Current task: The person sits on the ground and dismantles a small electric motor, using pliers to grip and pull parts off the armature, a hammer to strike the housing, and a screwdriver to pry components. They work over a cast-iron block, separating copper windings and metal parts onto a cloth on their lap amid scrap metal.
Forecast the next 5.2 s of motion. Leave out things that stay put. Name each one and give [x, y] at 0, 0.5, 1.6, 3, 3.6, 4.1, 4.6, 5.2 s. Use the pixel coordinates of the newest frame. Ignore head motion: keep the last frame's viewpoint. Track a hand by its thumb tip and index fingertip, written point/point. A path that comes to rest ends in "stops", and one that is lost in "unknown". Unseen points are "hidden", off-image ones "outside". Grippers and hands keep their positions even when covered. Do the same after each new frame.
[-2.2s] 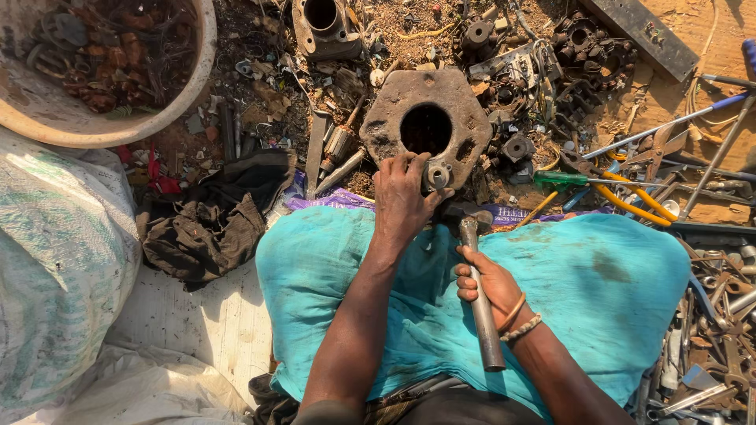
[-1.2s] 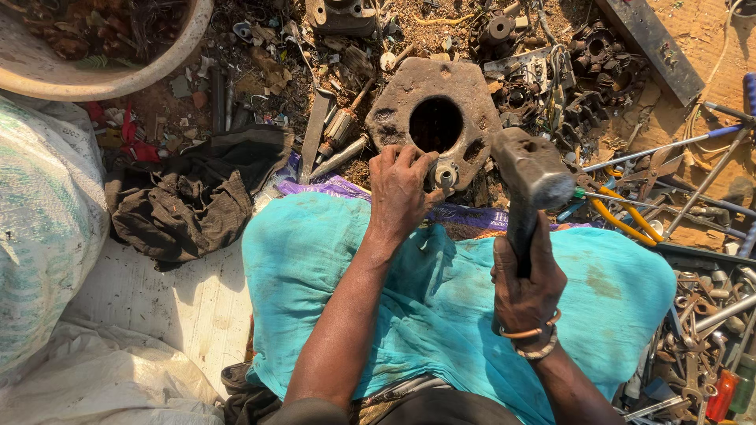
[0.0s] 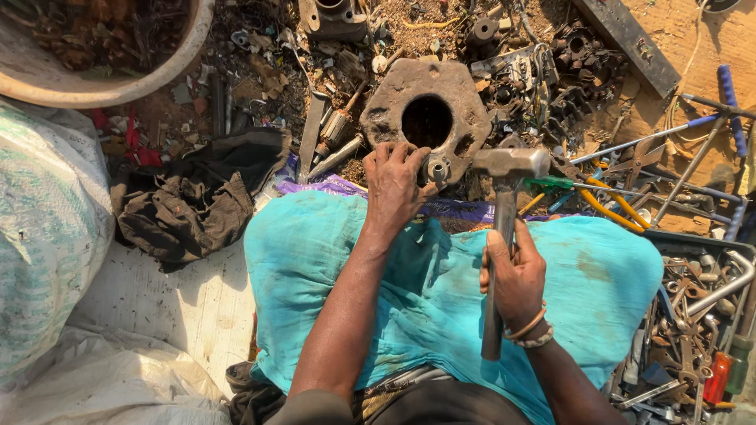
steel-handled hammer: [502, 230] [449, 281] stops
green-handled screwdriver: [574, 185] [574, 185] [486, 151] [475, 146] [468, 146] [488, 155] [474, 158] [466, 156]
small square metal housing: [437, 171] [445, 164] [432, 168] [431, 164] [428, 165] [420, 156] [419, 153] [422, 166]
small metal cap with spout: [439, 169] [448, 162] hidden hidden hidden [423, 156] [422, 152] [424, 168]
left hand: [438, 187]/[427, 146] [448, 184]/[442, 139] [442, 174]/[448, 142] [435, 176]/[443, 146] [433, 172]/[438, 139] [417, 174]/[416, 133] [418, 171]/[418, 135] [423, 186]/[423, 142]
right hand: [491, 238]/[492, 229] [470, 243]/[475, 241] [505, 169]/[512, 144] [494, 169]/[498, 143] [491, 170]/[476, 138] [483, 166]/[500, 158] [503, 177]/[481, 158] [460, 170]/[469, 138]

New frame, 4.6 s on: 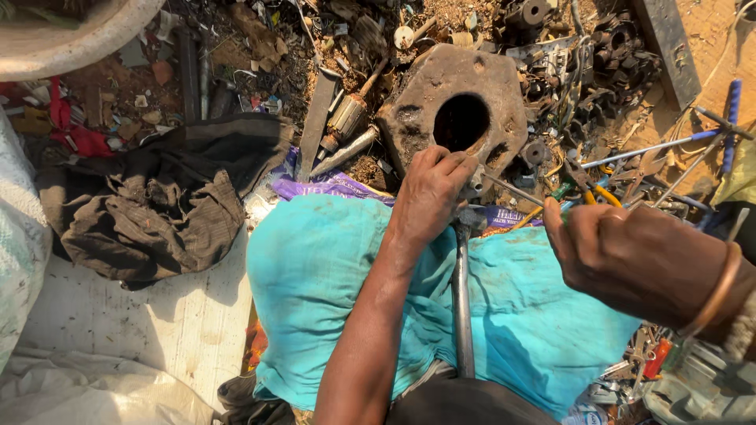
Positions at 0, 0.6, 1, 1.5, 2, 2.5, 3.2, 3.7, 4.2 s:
green-handled screwdriver: [541, 203] [570, 220] [603, 247] [591, 254] [596, 195] [568, 197] [576, 190] [572, 203] [587, 191]
small square metal housing: [471, 184] [477, 204] [510, 219] [502, 207] [506, 212] [497, 209] [499, 213] [504, 210] hidden
small metal cap with spout: [475, 183] [479, 205] [485, 207] [495, 209] [504, 212] hidden hidden hidden hidden
left hand: [465, 202]/[475, 164] [472, 222]/[486, 178] [528, 215]/[534, 195] [520, 194]/[526, 183] [517, 221]/[530, 191] [506, 219]/[509, 178] [507, 216]/[505, 187] [508, 214]/[500, 198] [509, 213]/[501, 199]
right hand: [585, 241]/[553, 209] [573, 263]/[591, 224] [610, 271]/[637, 237] [740, 352]/[703, 231] [610, 226]/[622, 188] [546, 218]/[557, 203] [533, 216]/[550, 193] [533, 220]/[551, 207] [558, 213]/[573, 195]

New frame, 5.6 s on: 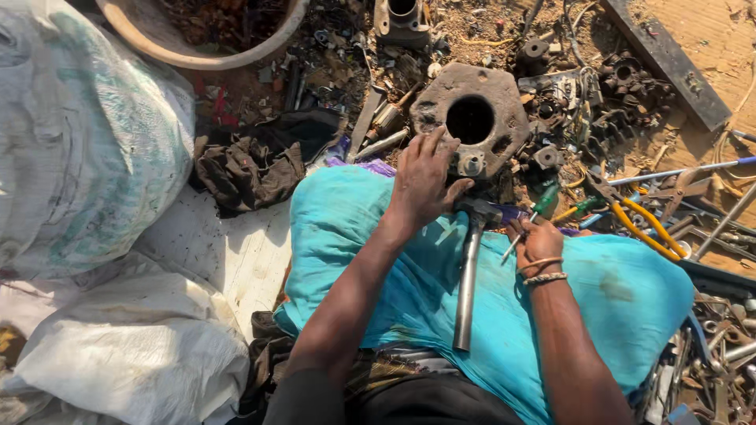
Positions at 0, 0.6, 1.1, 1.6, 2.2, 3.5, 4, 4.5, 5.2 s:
green-handled screwdriver: [532, 217] [539, 200] stops
small square metal housing: [470, 164] [535, 193] [529, 204] [504, 223] [518, 224] [493, 162] [493, 162] [457, 141] [502, 157]
small metal cap with spout: [472, 164] [516, 194] [310, 144] hidden hidden hidden hidden hidden hidden
left hand: [466, 181]/[453, 141] [520, 215]/[524, 175] [308, 146]/[304, 127] [237, 136]/[222, 129] [505, 246]/[501, 210] unknown
right hand: [521, 199]/[525, 186] [564, 189]/[525, 175] [566, 191]/[517, 179] [548, 211]/[500, 192] [545, 227]/[513, 201] outside outside [713, 277]/outside [532, 154]/[513, 137]

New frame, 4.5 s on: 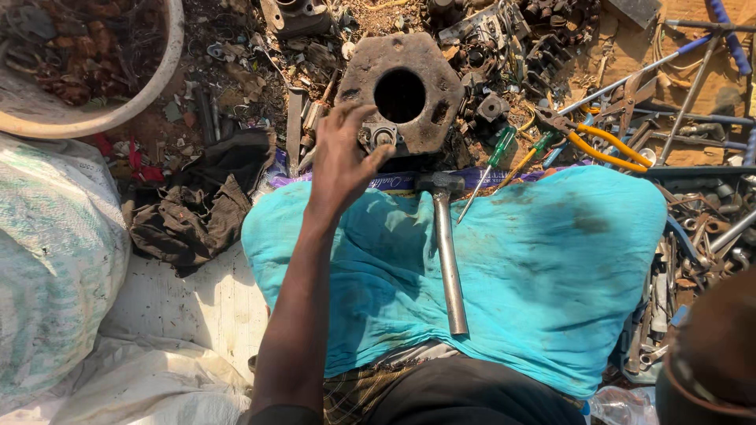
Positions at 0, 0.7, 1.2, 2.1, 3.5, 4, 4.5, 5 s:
small square metal housing: [382, 137] [435, 139] [404, 116] [406, 123] [334, 90] [215, 100] [206, 100] [375, 97]
thick steel chisel: [310, 158] [310, 158] [310, 158] [310, 158] [310, 158] [308, 155] [300, 144] [462, 140]
left hand: [392, 153]/[370, 110] [434, 160]/[418, 105] [383, 128]/[392, 88] [410, 149]/[391, 88] [335, 86]/[307, 57] [190, 94]/[179, 72] [196, 91]/[163, 74] [384, 113]/[351, 55]
right hand: [666, 245]/[739, 195] [460, 130]/[438, 114] [407, 136]/[415, 109] [414, 139]/[422, 116] [412, 150]/[420, 128] [285, 132]/[282, 127] [298, 158]/[278, 122] [439, 125]/[457, 95]

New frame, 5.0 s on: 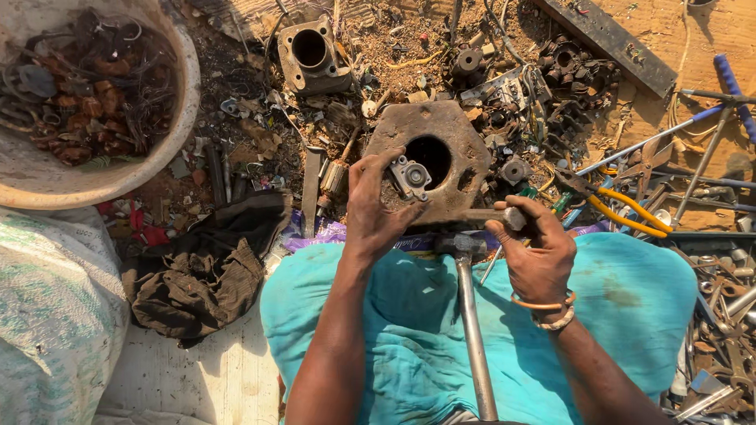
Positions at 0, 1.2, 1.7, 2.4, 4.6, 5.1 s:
small square metal housing: [410, 177] [440, 202] stops
thick steel chisel: [494, 216] [496, 227] [465, 228] [389, 192] hidden [432, 232]
left hand: [427, 206]/[397, 151] [494, 253]/[500, 225] [471, 252]/[476, 233] [412, 205]/[412, 192] [355, 161]/[353, 157] [358, 173]/[354, 167]
right hand: [488, 224]/[509, 196] [518, 249]/[524, 214] [518, 267]/[508, 244] [487, 198]/[505, 130] unknown

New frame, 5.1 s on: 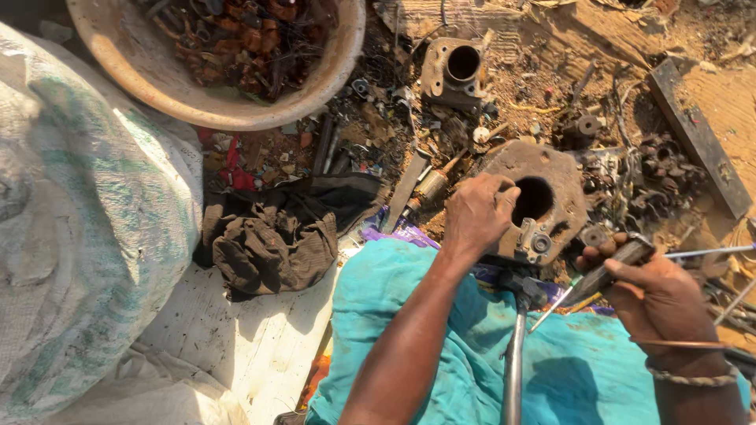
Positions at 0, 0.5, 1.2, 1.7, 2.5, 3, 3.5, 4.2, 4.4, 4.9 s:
small square metal housing: [535, 242] [537, 245] [527, 226] [529, 227] [527, 228] [529, 228] [531, 229] [532, 226] [532, 224] [542, 217]
thick steel chisel: [605, 272] [652, 297] [627, 224] [691, 247] [642, 230] [706, 251] [717, 267] [725, 249] [690, 221] [610, 268]
left hand: [517, 191]/[509, 185] [553, 285]/[566, 224] [535, 247]/[548, 200] [539, 248]/[554, 201] [529, 234]/[556, 202] [536, 248]/[552, 203] [544, 256]/[551, 205] [547, 251]/[547, 202] [549, 251]/[550, 201] [573, 246]/[568, 193]
right hand: [610, 249]/[605, 230] [645, 300]/[693, 274] [638, 226]/[683, 205] [651, 240]/[690, 225] [647, 236]/[707, 216] [664, 256]/[743, 248] [646, 252]/[731, 248] [655, 232]/[744, 230] [655, 225]/[745, 221] [586, 275]/[634, 243]

